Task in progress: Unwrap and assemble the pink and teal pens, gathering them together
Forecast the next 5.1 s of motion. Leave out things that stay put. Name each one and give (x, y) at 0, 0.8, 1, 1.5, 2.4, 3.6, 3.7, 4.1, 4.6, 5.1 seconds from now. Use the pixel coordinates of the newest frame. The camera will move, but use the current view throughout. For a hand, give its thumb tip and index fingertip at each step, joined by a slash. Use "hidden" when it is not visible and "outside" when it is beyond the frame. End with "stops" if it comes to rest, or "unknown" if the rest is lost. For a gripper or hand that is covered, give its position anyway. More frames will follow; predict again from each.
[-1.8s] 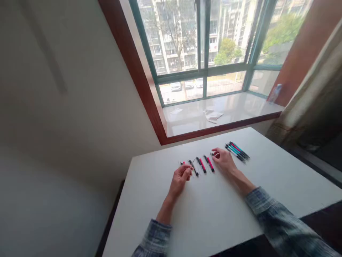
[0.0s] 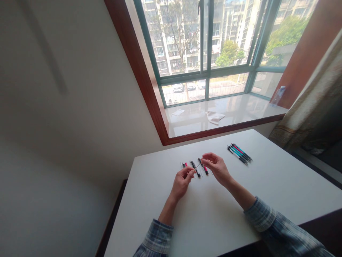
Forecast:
thin pen refill: (197, 166) (197, 166) (198, 167) (198, 167) (199, 167) (199, 166) (199, 166) (197, 170) (218, 158) (218, 164)
right hand: (203, 161)/(203, 158) (213, 156)/(211, 156) (213, 156)/(210, 155) (214, 157)/(211, 154) (215, 156)/(213, 151) (205, 159)/(203, 162) (206, 158)/(204, 161) (198, 170)/(196, 172) (218, 159)/(218, 161) (218, 165)/(216, 162)

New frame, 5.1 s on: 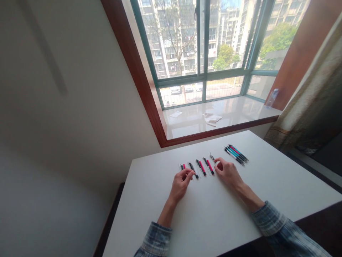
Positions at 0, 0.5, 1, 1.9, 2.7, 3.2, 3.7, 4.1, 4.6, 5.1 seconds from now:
teal pen barrel: hidden hidden hidden hidden hidden (184, 169) (191, 174) (198, 167) (199, 167) (204, 160)
left hand: (194, 172)/(195, 176) (194, 172)/(196, 176) (194, 172)/(196, 176) (194, 172)/(196, 176) (194, 172)/(196, 176) (191, 170)/(193, 168) (186, 167)/(185, 167) (193, 171)/(191, 171) (191, 170)/(191, 170) (194, 173)/(192, 172)
right hand: (216, 166)/(214, 162) (216, 167)/(213, 165) (215, 167)/(213, 166) (220, 161)/(217, 157) (216, 165)/(216, 168) (213, 164)/(212, 166) (192, 182)/(191, 176) (201, 168)/(201, 165) (201, 169)/(199, 164) (208, 163)/(209, 162)

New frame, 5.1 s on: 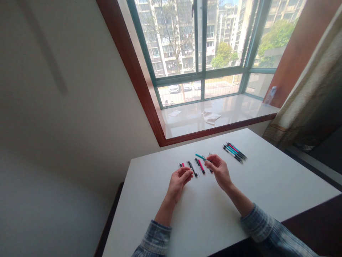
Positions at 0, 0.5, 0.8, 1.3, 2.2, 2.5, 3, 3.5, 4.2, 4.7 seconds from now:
teal pen barrel: (202, 158) (222, 157) (220, 158) (218, 159) stops
left hand: (192, 171)/(191, 171) (191, 171)/(189, 172) (191, 171)/(189, 172) (191, 171)/(189, 172) (191, 171)/(189, 171) (191, 171)/(189, 171) (194, 173)/(193, 173) (199, 177)/(199, 177) (193, 171)/(193, 169) (194, 173)/(193, 170)
right hand: (206, 161)/(207, 160) (223, 158)/(224, 157) (221, 159)/(223, 161) (220, 158)/(217, 158) (218, 160)/(217, 161) (218, 160)/(217, 161) (215, 160)/(213, 161) (200, 177)/(198, 179) (217, 158)/(218, 159) (217, 163)/(216, 163)

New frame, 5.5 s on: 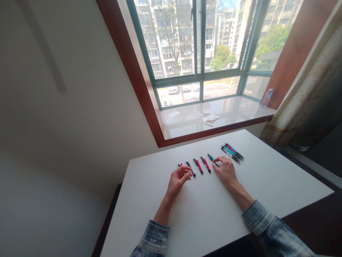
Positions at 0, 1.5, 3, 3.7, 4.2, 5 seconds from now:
black and white pen: (230, 156) (230, 156) (217, 154) (180, 185) (179, 179) (181, 176)
left hand: (192, 173)/(192, 171) (193, 172)/(192, 170) (174, 175)/(174, 173) (181, 179)/(183, 176) (181, 179)/(181, 175) (179, 175)/(179, 178)
right hand: (215, 163)/(214, 163) (215, 163)/(214, 164) (216, 153)/(215, 149) (183, 185)/(180, 187) (194, 168)/(198, 177) (195, 168)/(199, 178)

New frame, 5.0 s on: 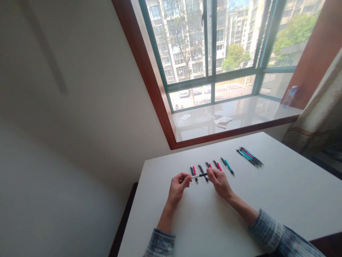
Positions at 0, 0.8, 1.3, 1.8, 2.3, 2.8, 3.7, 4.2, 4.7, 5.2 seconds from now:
black and white pen: (194, 177) (193, 174) (192, 174) (192, 173) (195, 175) (187, 170) (182, 175) (187, 173) (198, 181) (198, 181)
small silver pen tip: (207, 173) (206, 172) (206, 172) (205, 170) (207, 168) (209, 166) (196, 187) (198, 191) stops
left hand: (192, 176)/(192, 180) (189, 174)/(189, 176) (187, 173)/(187, 175) (187, 173)/(187, 175) (195, 180)/(192, 178) (185, 172)/(187, 177) (184, 173)/(187, 171) (190, 173)/(192, 177) (202, 183)/(204, 182) (201, 183)/(203, 186)
right hand: (208, 170)/(212, 181) (207, 171)/(209, 178) (208, 169)/(208, 176) (206, 171)/(204, 171) (207, 168)/(206, 168) (209, 167)/(209, 164) (201, 190)/(194, 188) (199, 183)/(200, 184) (202, 175)/(213, 185) (202, 175)/(212, 183)

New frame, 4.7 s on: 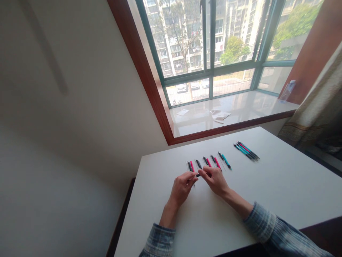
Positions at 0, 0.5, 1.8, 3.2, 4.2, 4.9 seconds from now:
left hand: (198, 178)/(201, 177) (198, 178)/(199, 181) (198, 178)/(197, 186) (198, 178)/(198, 182) stops

